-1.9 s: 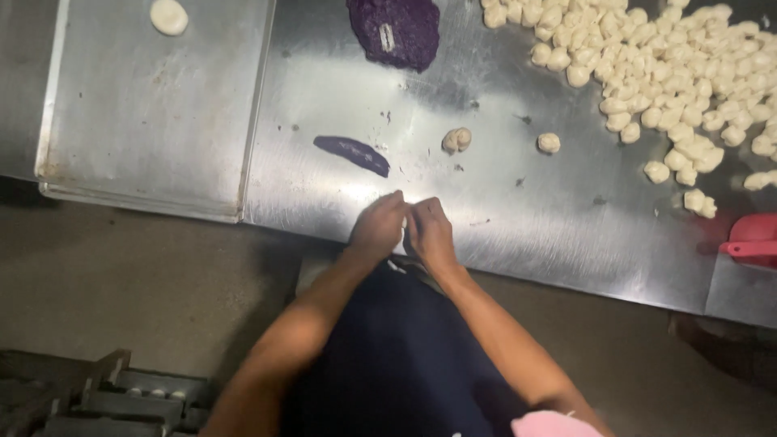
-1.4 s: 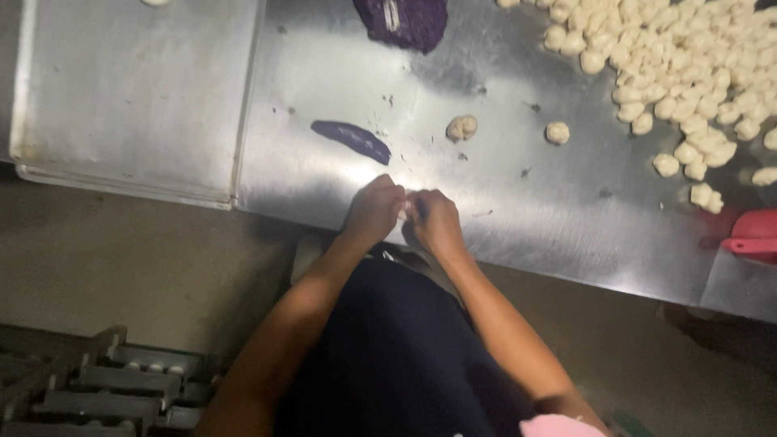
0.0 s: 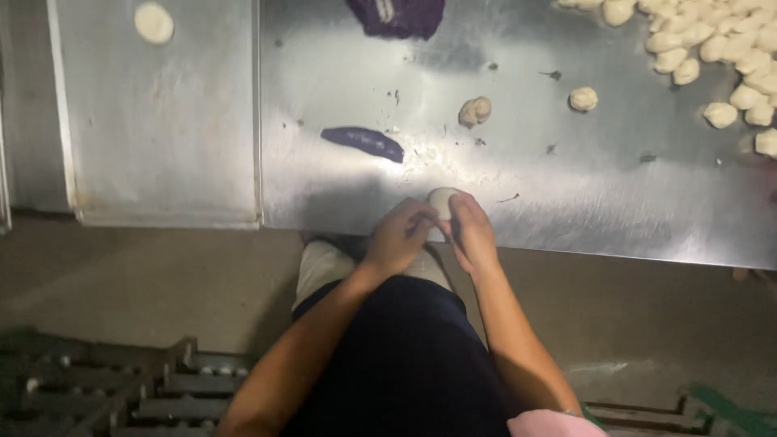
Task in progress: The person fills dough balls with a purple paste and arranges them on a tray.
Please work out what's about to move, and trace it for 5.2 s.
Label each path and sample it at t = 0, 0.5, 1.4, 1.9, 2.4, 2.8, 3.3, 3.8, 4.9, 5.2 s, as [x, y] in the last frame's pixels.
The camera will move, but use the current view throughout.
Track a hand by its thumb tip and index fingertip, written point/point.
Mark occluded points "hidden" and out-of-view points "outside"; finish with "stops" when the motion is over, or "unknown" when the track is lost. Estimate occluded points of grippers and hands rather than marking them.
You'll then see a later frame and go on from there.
white dough ball: [442, 202] [274, 137] [232, 108] [206, 89] stops
white dough ball: [469, 114] [469, 114] [469, 114] [469, 114] [481, 149] [530, 240] [451, 245] [412, 262] [336, 254] [305, 259]
white dough ball: [481, 108] [481, 108] [481, 108] [481, 108] [491, 149] [533, 232] outside [547, 148] stops
small strip of purple paste: [364, 142] [364, 142] [364, 142] [364, 142] [364, 142] [364, 142] [364, 142] [364, 142] [433, 166] [436, 161]
left hand: [428, 221]/[435, 212] [289, 224]/[298, 219] [179, 223]/[189, 220] [38, 215]/[54, 197] [67, 203]/[71, 168] [480, 231]/[463, 181] [418, 220]/[426, 203] [400, 229]/[400, 209] [340, 226]/[350, 213] [325, 238]/[340, 226]
right hand: [458, 197]/[448, 194] [334, 133]/[344, 124] [226, 109]/[240, 84] [504, 214]/[507, 199] [469, 166]/[477, 138] [502, 220]/[502, 203] outside [412, 231]/[408, 222] [443, 189]/[467, 162] [460, 179]/[475, 166]

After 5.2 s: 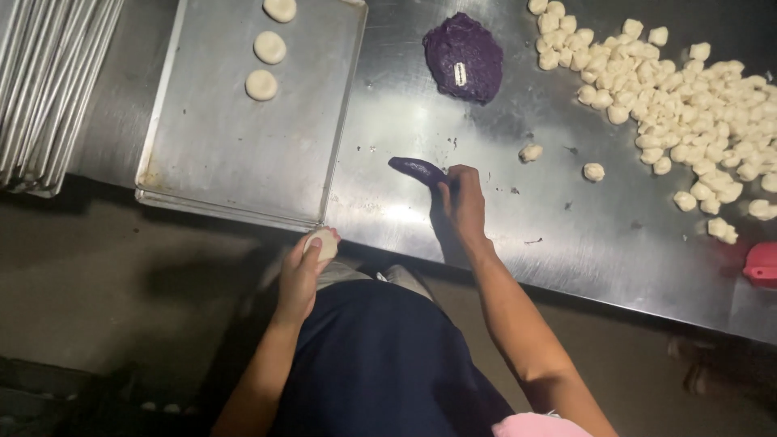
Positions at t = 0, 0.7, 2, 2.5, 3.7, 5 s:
white dough ball: [321, 244] [368, 202] [366, 222] [378, 217] [420, 224] [448, 237]
small piece of purple filling: hidden [391, 211] [392, 218] [407, 218] hidden hidden
left hand: [321, 240]/[333, 230] [372, 197]/[394, 186] [388, 214]/[399, 182] [403, 239]/[407, 199] [410, 228]/[409, 225] [433, 246]/[428, 230]
right hand: [440, 187]/[452, 175] [395, 222]/[405, 194] [393, 243]/[411, 182] [425, 222]/[428, 212] [413, 231]/[416, 222] [459, 230]/[440, 226]

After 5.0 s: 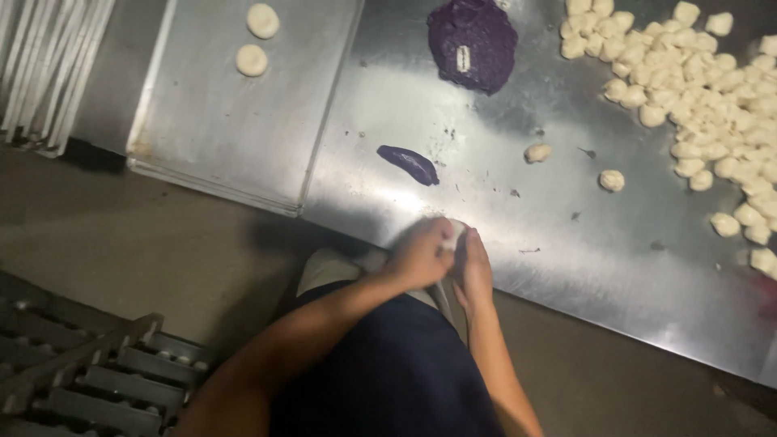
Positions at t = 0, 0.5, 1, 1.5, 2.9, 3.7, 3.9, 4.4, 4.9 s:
white dough ball: [454, 233] [394, 171] [267, 93] hidden [300, 96] stops
white dough ball: [537, 153] [537, 153] [537, 153] [537, 153] [469, 213] [406, 222] [360, 231] [358, 224] [438, 191]
small strip of purple paste: [409, 164] [409, 164] [409, 164] [409, 164] [409, 164] [409, 164] [425, 158] [437, 149] [467, 153]
left hand: [443, 245]/[440, 229] [357, 226]/[358, 224] [253, 179]/[259, 174] [311, 182]/[288, 137] [470, 209]/[472, 192] [398, 221]/[404, 219] [349, 224]/[355, 220] [347, 225]/[358, 218] [434, 188]/[450, 184]
right hand: [472, 232]/[453, 226] [424, 171]/[434, 162] [309, 102]/[322, 98] [464, 221]/[460, 216] [474, 222]/[474, 205] [434, 216]/[421, 214] [429, 179]/[449, 159] [461, 172]/[463, 160] [462, 207]/[473, 183]

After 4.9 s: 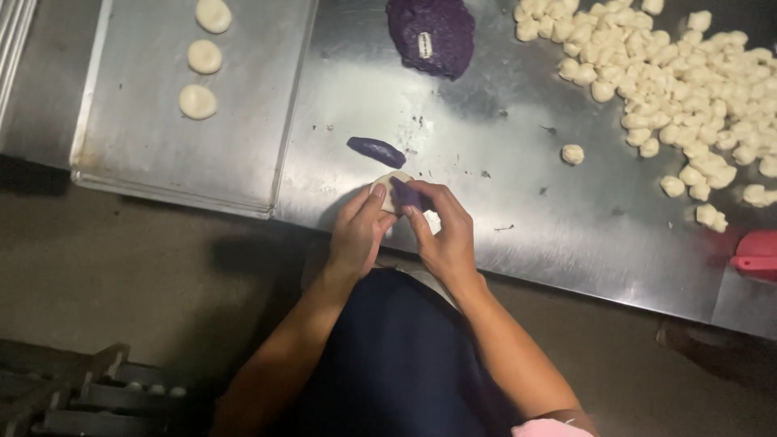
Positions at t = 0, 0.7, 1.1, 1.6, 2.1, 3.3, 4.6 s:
white dough ball: [391, 192] [409, 198] [433, 227] [444, 235] [454, 239] [418, 220] [496, 256]
small piece of purple filling: [407, 195] [410, 197] [435, 220] [444, 233] [452, 238] hidden hidden
left hand: [382, 190]/[400, 184] [398, 200]/[404, 176] [428, 226]/[435, 196] [431, 226]/[421, 189] [445, 246]/[443, 233] [416, 222]/[415, 222] [474, 273]/[489, 263]
right hand: [406, 208]/[414, 184] [444, 206]/[447, 173] [433, 225]/[446, 212] [451, 241]/[460, 223] [463, 245]/[471, 229] [423, 223]/[425, 218] [512, 253]/[498, 243]

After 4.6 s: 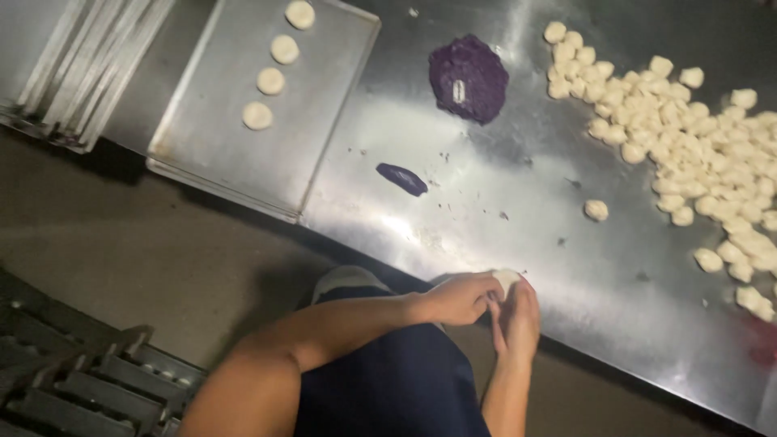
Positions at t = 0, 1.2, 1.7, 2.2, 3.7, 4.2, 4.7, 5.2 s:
white dough ball: [505, 283] [243, 160] [233, 161] [222, 162] stops
white dough ball: [596, 210] [596, 210] [596, 210] [596, 210] [596, 210] [580, 201] [496, 129] [452, 113]
razor blade: [459, 91] [459, 91] [459, 91] [459, 91] [435, 91] [597, 201] [507, 124] [454, 113]
left hand: [480, 295]/[497, 287] [245, 195]/[249, 172] [304, 220]/[297, 185] [350, 221]/[352, 193] [336, 215]/[338, 193] [327, 217]/[332, 197] [326, 208]/[333, 187] [335, 206]/[338, 182]
right hand: [521, 281]/[508, 270] [313, 172]/[322, 164] [487, 273]/[492, 265] [385, 182]/[403, 162] [457, 119]/[464, 111] [599, 214]/[607, 212] [517, 160]/[529, 152] [504, 88]/[533, 75]

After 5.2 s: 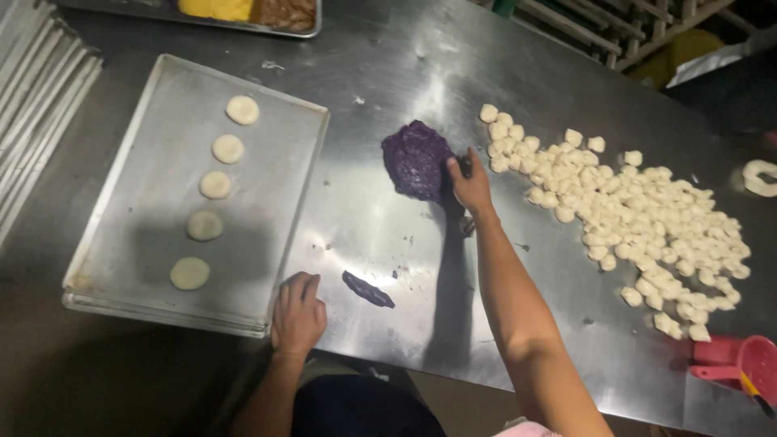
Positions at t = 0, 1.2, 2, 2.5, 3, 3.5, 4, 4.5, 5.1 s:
large lump of purple paste: [419, 160] [330, 218] [345, 260] [391, 264] [387, 274] [373, 277] [371, 286] [374, 276] [372, 287]
left hand: [316, 300]/[315, 275] [319, 312]/[315, 285] [355, 253]/[370, 209] [348, 257]/[376, 238] [378, 270]/[375, 241] [373, 279]/[366, 251] [389, 309]/[372, 268] [396, 317]/[388, 281] [403, 323]/[402, 291]
right hand: [450, 162]/[469, 146] [355, 238]/[356, 194] [371, 279]/[382, 234] [413, 279]/[405, 242] [401, 274]/[410, 250] [383, 279]/[390, 257] [397, 293]/[408, 271] [398, 310]/[410, 283] [403, 314]/[414, 291]

